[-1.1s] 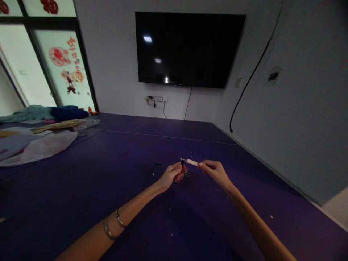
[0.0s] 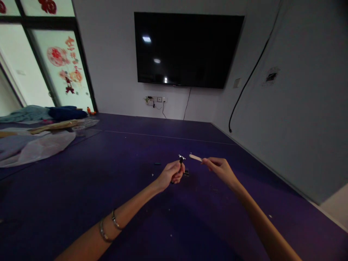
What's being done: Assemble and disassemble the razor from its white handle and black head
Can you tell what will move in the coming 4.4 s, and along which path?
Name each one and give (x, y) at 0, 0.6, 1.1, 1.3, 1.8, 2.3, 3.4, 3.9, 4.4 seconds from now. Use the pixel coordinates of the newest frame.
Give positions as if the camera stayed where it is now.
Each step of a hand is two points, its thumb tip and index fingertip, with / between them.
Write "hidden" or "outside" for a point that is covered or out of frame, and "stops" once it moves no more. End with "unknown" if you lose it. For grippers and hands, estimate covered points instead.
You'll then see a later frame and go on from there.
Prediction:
black and white razor handle: (180, 164) (179, 165) (179, 164) (178, 163) (175, 161) (177, 162) (173, 159) (176, 158) (173, 158)
long white cleaning brush: (200, 159) (196, 161) (198, 161) (194, 169) (184, 162) (185, 168) (177, 170) (180, 164) (176, 169)
left hand: (181, 163)/(183, 171) (181, 166)/(182, 171) (181, 163)/(182, 169) (179, 162)/(181, 168) (178, 161)/(179, 165) (181, 164)/(181, 168) (180, 161)/(178, 166) stops
right hand: (204, 160)/(203, 167) (200, 162)/(201, 167) (201, 163)/(202, 168) (199, 166)/(202, 175) (186, 168)/(181, 171) (185, 177)/(182, 183) (178, 175)/(176, 183) (180, 171)/(179, 181) (177, 173)/(174, 181)

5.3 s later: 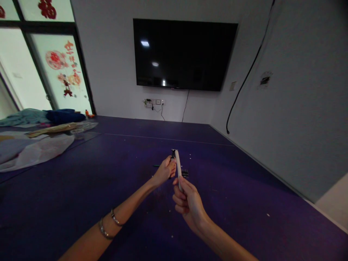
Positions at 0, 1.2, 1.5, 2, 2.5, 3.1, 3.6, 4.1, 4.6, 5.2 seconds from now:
black and white razor handle: (172, 158) (174, 170) (175, 173) (175, 175) (176, 175) (176, 175) (174, 175) (175, 172) (176, 166) (169, 159)
long white cleaning brush: (179, 170) (188, 147) (187, 159) (186, 163) (188, 160) (189, 162) (187, 163) (189, 161) (193, 157) (192, 176)
left hand: (178, 159)/(176, 164) (179, 164)/(178, 168) (180, 167)/(180, 170) (180, 169)/(179, 172) (180, 169)/(179, 173) (181, 170)/(180, 173) (178, 169)/(178, 172) (179, 169)/(178, 172) (180, 164)/(180, 167) (173, 155)/(174, 158)
right hand: (181, 175)/(177, 183) (191, 154)/(189, 156) (191, 162)/(189, 164) (189, 165)/(187, 166) (191, 163)/(189, 163) (192, 164)/(190, 164) (192, 165)/(190, 166) (192, 164)/(191, 165) (196, 160)/(193, 160) (189, 169)/(190, 176)

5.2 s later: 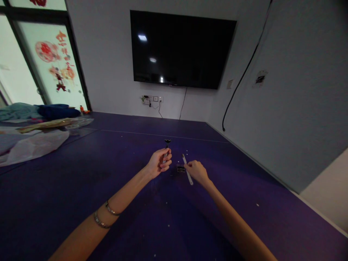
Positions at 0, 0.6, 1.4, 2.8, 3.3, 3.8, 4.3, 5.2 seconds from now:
black and white razor handle: (166, 154) (170, 158) (170, 158) (168, 158) (165, 159) (173, 163) stops
long white cleaning brush: (188, 170) (173, 182) stops
black razor head cartridge: hidden hidden (181, 166) (180, 160) (180, 154) (178, 152) (176, 154) (175, 155)
left hand: (170, 150)/(170, 153) (175, 156)/(176, 158) (174, 156)/(175, 159) (174, 156)/(173, 158) (167, 154)/(170, 157) (175, 165)/(175, 165) (176, 167)/(175, 167) (177, 168)/(175, 168)
right hand: (185, 165)/(187, 171) (175, 175)/(177, 178) (186, 164)/(184, 165) (185, 161)/(181, 161) (185, 155)/(181, 154) (183, 154)/(181, 148) (180, 156)/(177, 150) (179, 157)/(176, 152)

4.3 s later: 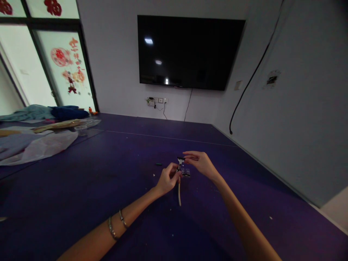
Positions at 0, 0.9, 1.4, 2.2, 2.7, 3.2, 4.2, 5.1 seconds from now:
black and white razor handle: (179, 168) (179, 169) (179, 169) (180, 167) (181, 167) (175, 160) (174, 166) (173, 180)
black razor head cartridge: (181, 158) (181, 159) (181, 160) (181, 159) (181, 157) (176, 151) (173, 151) (174, 169)
left hand: (181, 172)/(180, 171) (182, 173)/(181, 172) (182, 173)/(181, 172) (183, 171)/(181, 170) (183, 170)/(184, 170) (179, 162)/(180, 162) (179, 162)/(176, 163) (161, 151)/(161, 158)
right hand: (186, 161)/(182, 154) (185, 162)/(181, 156) (185, 162)/(181, 156) (187, 160)/(190, 160) (188, 160)/(190, 160) (190, 155)/(185, 151) (172, 173)/(174, 176) (175, 186)/(177, 192)

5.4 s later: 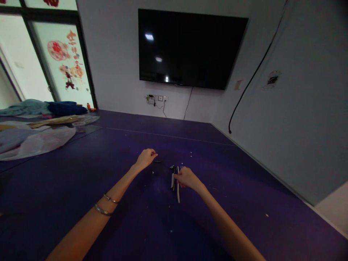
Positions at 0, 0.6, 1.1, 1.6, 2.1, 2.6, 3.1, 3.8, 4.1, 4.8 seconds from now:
black razor head cartridge: (157, 162) (158, 162) (158, 161) (173, 159) (176, 161) (185, 164) (186, 167) stops
left hand: (157, 155)/(157, 156) (155, 162)/(156, 162) (155, 159)/(157, 162) (170, 156)/(171, 158) (173, 158)/(174, 162) (177, 171)/(177, 160) (183, 175)/(185, 168) (183, 175)/(185, 171) stops
right hand: (175, 175)/(178, 184) (189, 162)/(190, 168) (189, 163)/(189, 168) (179, 164)/(177, 159) (181, 162)/(179, 161) (188, 165)/(186, 164) (189, 168)/(187, 168) (189, 170)/(186, 170) (189, 170)/(186, 170) (193, 167)/(191, 166)

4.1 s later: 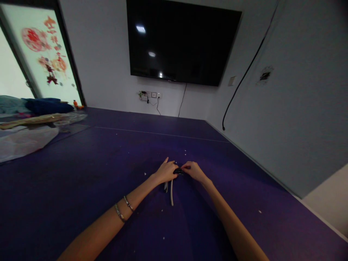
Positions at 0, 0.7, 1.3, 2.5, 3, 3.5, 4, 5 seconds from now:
black and white razor handle: (166, 186) (166, 186) (166, 186) (166, 176) (165, 172) (167, 168) (187, 173) (228, 183)
black razor head cartridge: hidden hidden hidden (166, 167) (167, 161) (170, 153) (189, 153) (219, 169)
left hand: (177, 175)/(179, 172) (178, 175)/(180, 172) (176, 162)/(174, 159) (169, 179)/(166, 182) (167, 175)/(163, 177) (168, 172)/(164, 172) (181, 178)/(175, 176) (174, 187)/(169, 189)
right hand: (183, 169)/(180, 169) (187, 165)/(185, 165) (188, 166)/(185, 165) (190, 165)/(187, 164) (191, 162)/(189, 160) (175, 161)/(173, 160) (187, 165)/(187, 162) (227, 179)/(223, 180)

